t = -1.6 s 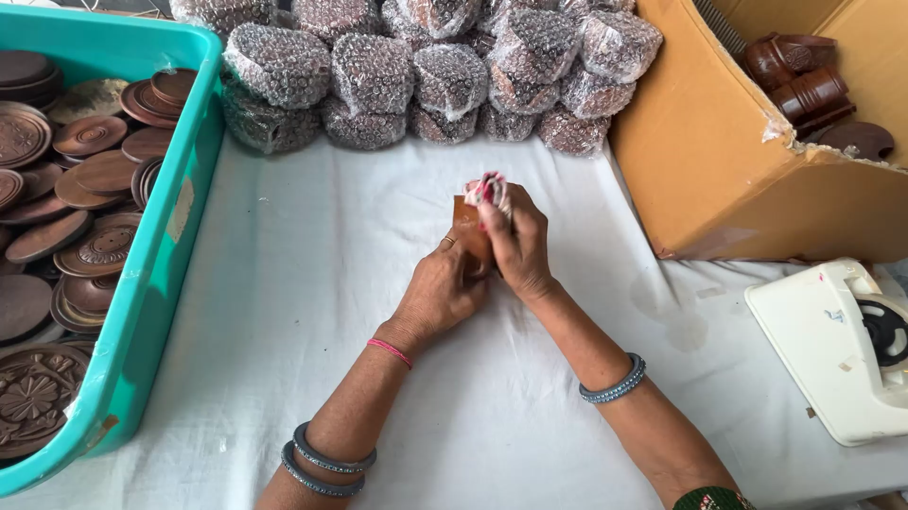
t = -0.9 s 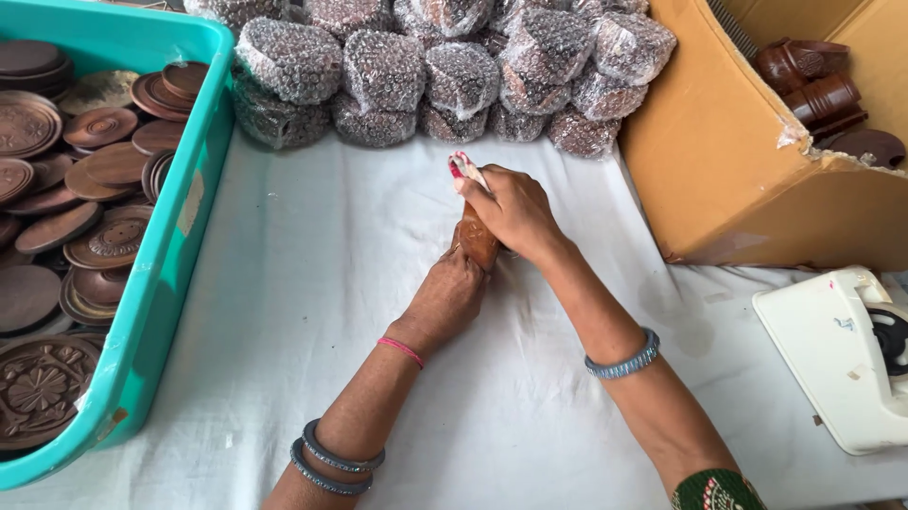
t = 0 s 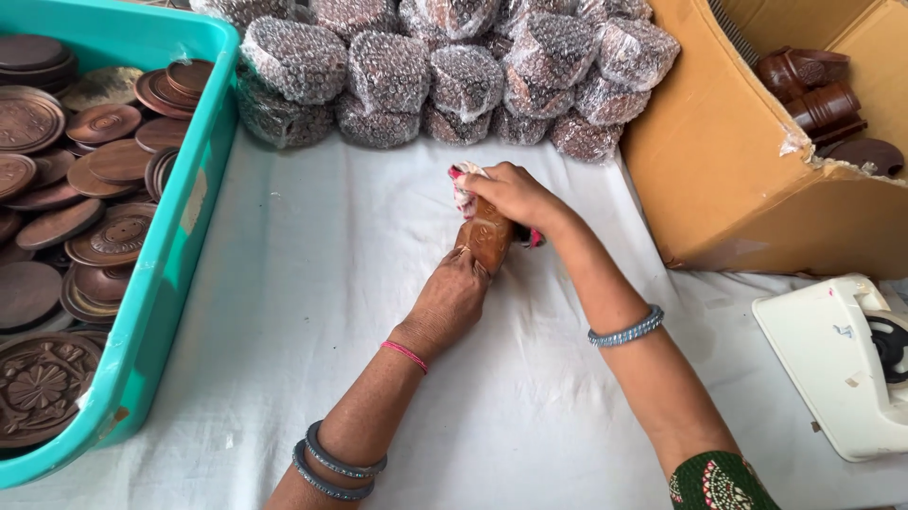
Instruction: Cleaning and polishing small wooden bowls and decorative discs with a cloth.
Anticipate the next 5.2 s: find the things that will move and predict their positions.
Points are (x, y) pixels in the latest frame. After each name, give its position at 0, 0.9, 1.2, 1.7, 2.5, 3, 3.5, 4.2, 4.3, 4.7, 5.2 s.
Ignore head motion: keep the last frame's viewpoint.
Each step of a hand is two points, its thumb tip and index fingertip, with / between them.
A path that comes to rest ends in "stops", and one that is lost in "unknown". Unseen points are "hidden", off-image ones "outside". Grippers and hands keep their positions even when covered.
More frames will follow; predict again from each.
carved wooden coaster holder bowl: (485, 238) (465, 249) (475, 227) (492, 232) (463, 247) (482, 231) (469, 259) (476, 225) (469, 225) (420, 198) (434, 209)
pink and white cloth: (467, 187) (454, 204) (484, 176) (522, 190) (475, 207) (511, 193) (453, 217) (474, 185) (491, 184) (448, 203) (462, 199)
left hand: (469, 281)/(479, 273) (475, 283)/(488, 259) (497, 285)/(483, 268) (497, 261)/(504, 235) (489, 275)/(483, 256) (491, 284)/(489, 241) (475, 281)/(481, 265) (483, 285)/(488, 254) (484, 280)/(474, 238) (435, 236)/(441, 222) (452, 253)/(457, 246)
right hand: (463, 180)/(460, 199) (454, 222)/(462, 199) (490, 180)/(474, 176) (530, 194)/(497, 205) (472, 212)/(469, 188) (513, 205)/(495, 203) (467, 236)/(454, 195) (484, 177)/(462, 198) (494, 184)/(467, 196) (451, 218)/(448, 173) (464, 208)/(469, 170)

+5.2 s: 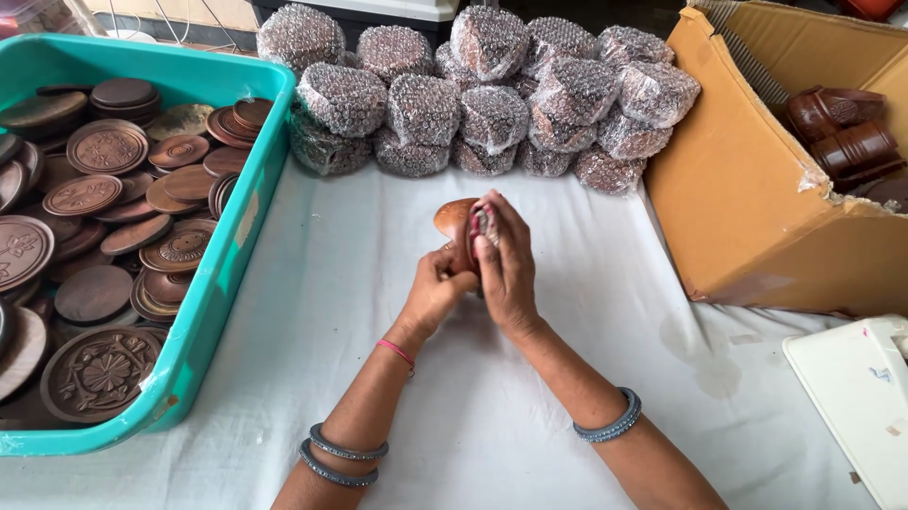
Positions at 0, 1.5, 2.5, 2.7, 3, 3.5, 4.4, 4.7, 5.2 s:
carved wooden coaster holder bowl: (457, 235) (479, 269) (478, 271) (483, 267) (494, 254) (494, 258) (492, 255) (486, 249) (487, 244)
pink and white cloth: (482, 227) (476, 220) (485, 236) (508, 217) (527, 218) (513, 231) (499, 207) (527, 224) (499, 278)
left hand: (473, 278)/(478, 272) (495, 298)/(500, 278) (499, 293)/(477, 266) (508, 299)/(473, 277) (510, 292)/(483, 266) (490, 294)/(479, 275) (504, 304)/(486, 285) (492, 291)/(489, 276) (491, 295)/(489, 280)
right hand: (483, 236)/(491, 199) (481, 234)/(482, 216) (481, 247)/(489, 233) (504, 220)/(500, 206) (525, 217)/(508, 227) (513, 233)/(508, 212) (487, 210)/(474, 219) (517, 212)/(517, 204) (483, 308)/(473, 278)

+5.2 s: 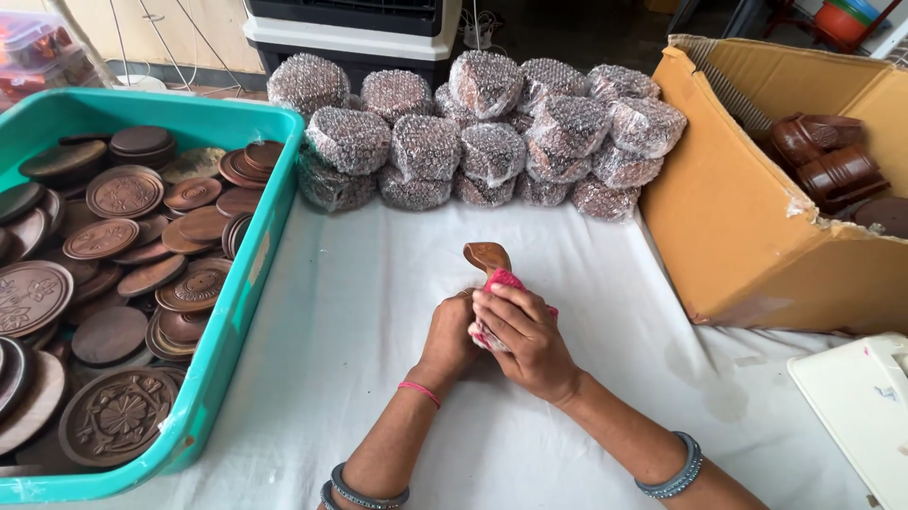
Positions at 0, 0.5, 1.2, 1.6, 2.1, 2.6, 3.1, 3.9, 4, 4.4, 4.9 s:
carved wooden coaster holder bowl: (487, 272) (494, 295) (519, 282) (506, 275) (482, 288) (480, 280) (481, 295) (490, 289) (490, 288) (500, 278) (498, 273)
pink and white cloth: (499, 305) (512, 273) (557, 307) (545, 291) (508, 276) (497, 272) (488, 282) (519, 264) (520, 261) (493, 320) (497, 311)
left hand: (493, 322)/(490, 306) (522, 333)/(524, 330) (515, 298)/(486, 257) (527, 291)/(457, 235) (464, 266)/(495, 256) (466, 266)/(492, 259) (456, 263)/(502, 274) (481, 249)/(511, 252) (477, 249)/(510, 258) (486, 257)/(500, 245) (480, 259)/(483, 241)
right hand: (486, 335)/(475, 306) (504, 276)/(499, 242) (561, 247)/(548, 253) (561, 247)/(536, 256) (517, 276)/(531, 232) (484, 294)/(489, 271) (486, 306)/(483, 287) (507, 313)/(498, 294) (509, 311)/(498, 292) (507, 297)/(499, 282) (506, 300)/(493, 276)

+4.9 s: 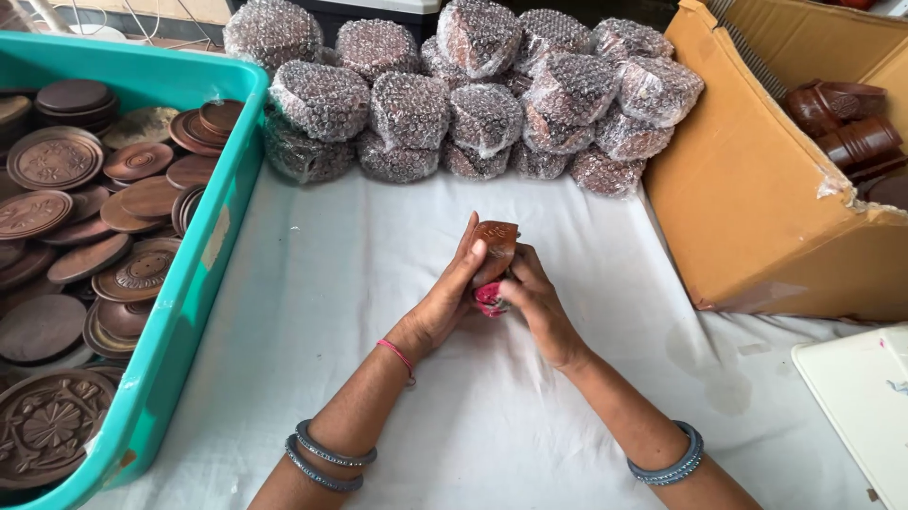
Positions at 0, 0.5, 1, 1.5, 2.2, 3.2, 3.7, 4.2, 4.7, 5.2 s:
carved wooden coaster holder bowl: (492, 255) (490, 264) (494, 276) (494, 268) (498, 268) (494, 270) (497, 258) (494, 272) (499, 274) (507, 257)
pink and white cloth: (491, 297) (491, 292) (509, 251) (507, 296) (517, 268) (513, 288) (499, 292) (509, 277) (520, 268) (520, 282)
left hand: (474, 240)/(475, 218) (475, 233)/(498, 230) (488, 247)/(481, 213) (473, 237)/(484, 226) (481, 236)/(514, 220) (484, 239)/(503, 241) (481, 237)/(508, 243) (477, 234)/(497, 221) (492, 244)/(489, 217) (491, 240)/(489, 215)
right hand: (501, 286)/(487, 258) (490, 302)/(483, 273) (510, 284)/(496, 252) (498, 296)/(494, 262) (505, 280)/(500, 254) (495, 296)/(493, 261) (491, 293)/(484, 267) (503, 294)/(496, 261) (506, 280)/(502, 245) (514, 272)/(506, 256)

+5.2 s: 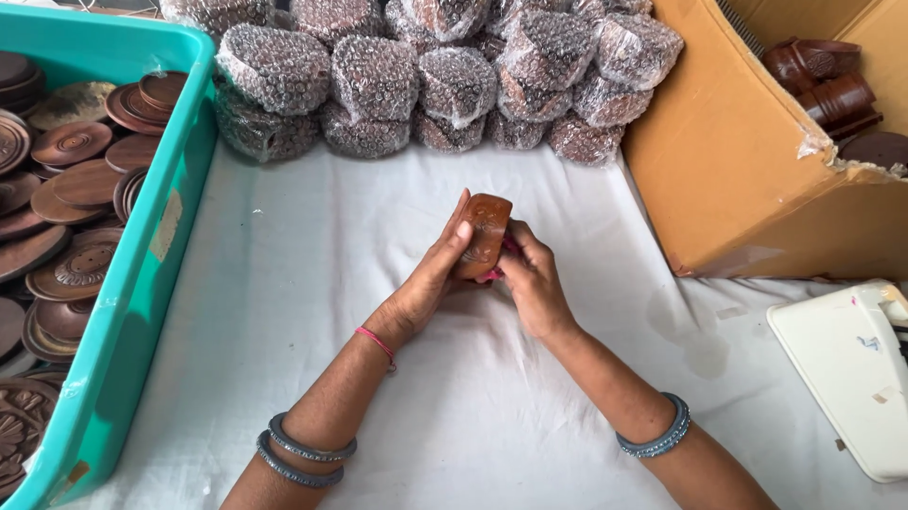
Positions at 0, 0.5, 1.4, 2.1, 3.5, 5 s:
carved wooden coaster holder bowl: (482, 238) (477, 240) (475, 252) (473, 254) (469, 249) (457, 245)
pink and white cloth: (497, 264) (484, 274) (489, 249) (493, 243) (472, 266) (494, 247)
left hand: (464, 221)/(462, 194) (449, 216)/(472, 200) (457, 215)/(499, 205) (464, 223)/(465, 192) (446, 208)/(475, 200) (443, 206)/(479, 218)
right hand: (490, 254)/(482, 237) (474, 267)/(470, 242) (488, 259)/(478, 231) (484, 262)/(476, 224) (469, 280)/(462, 251) (482, 265)/(480, 240)

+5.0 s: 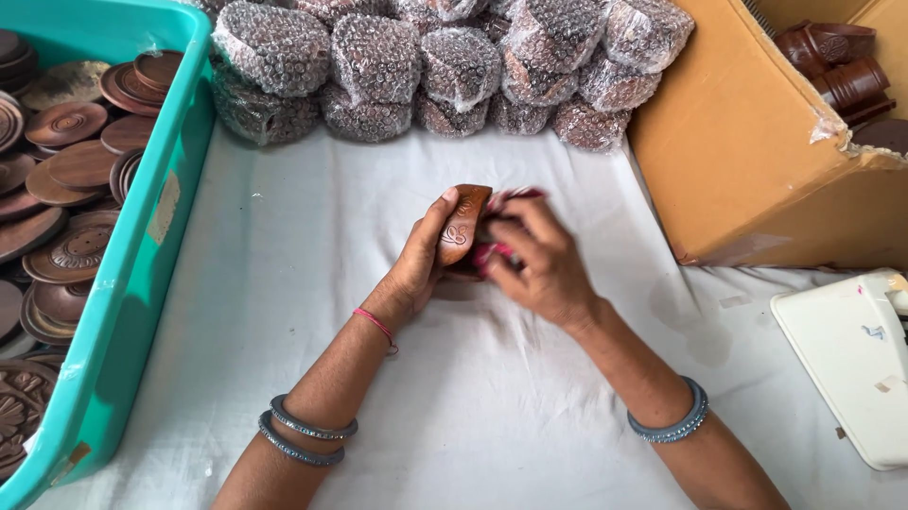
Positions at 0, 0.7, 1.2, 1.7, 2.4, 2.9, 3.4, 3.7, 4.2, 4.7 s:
carved wooden coaster holder bowl: (463, 231) (474, 235) (457, 231) (467, 233) (467, 232) (474, 231) (489, 273) (493, 265) (475, 237) (478, 234)
pink and white cloth: (501, 234) (513, 220) (502, 241) (512, 204) (483, 289) (516, 242) (531, 203) (534, 199) (514, 228) (503, 253)
left hand: (450, 191)/(485, 204) (466, 199)/(486, 213) (433, 194)/(464, 209) (456, 200)/(475, 201) (459, 205)/(475, 205) (462, 210)/(467, 182) (499, 219)/(505, 221) (501, 221)/(511, 211) (465, 199)/(483, 190) (485, 217)/(466, 177)
right hand: (489, 253)/(487, 226) (498, 250)/(498, 214) (501, 263)/(501, 230) (490, 269)/(483, 242) (490, 282)/(467, 265) (510, 233)/(507, 204) (514, 236)/(515, 208) (518, 231)/(524, 195) (500, 238)/(508, 209) (501, 257)/(488, 223)

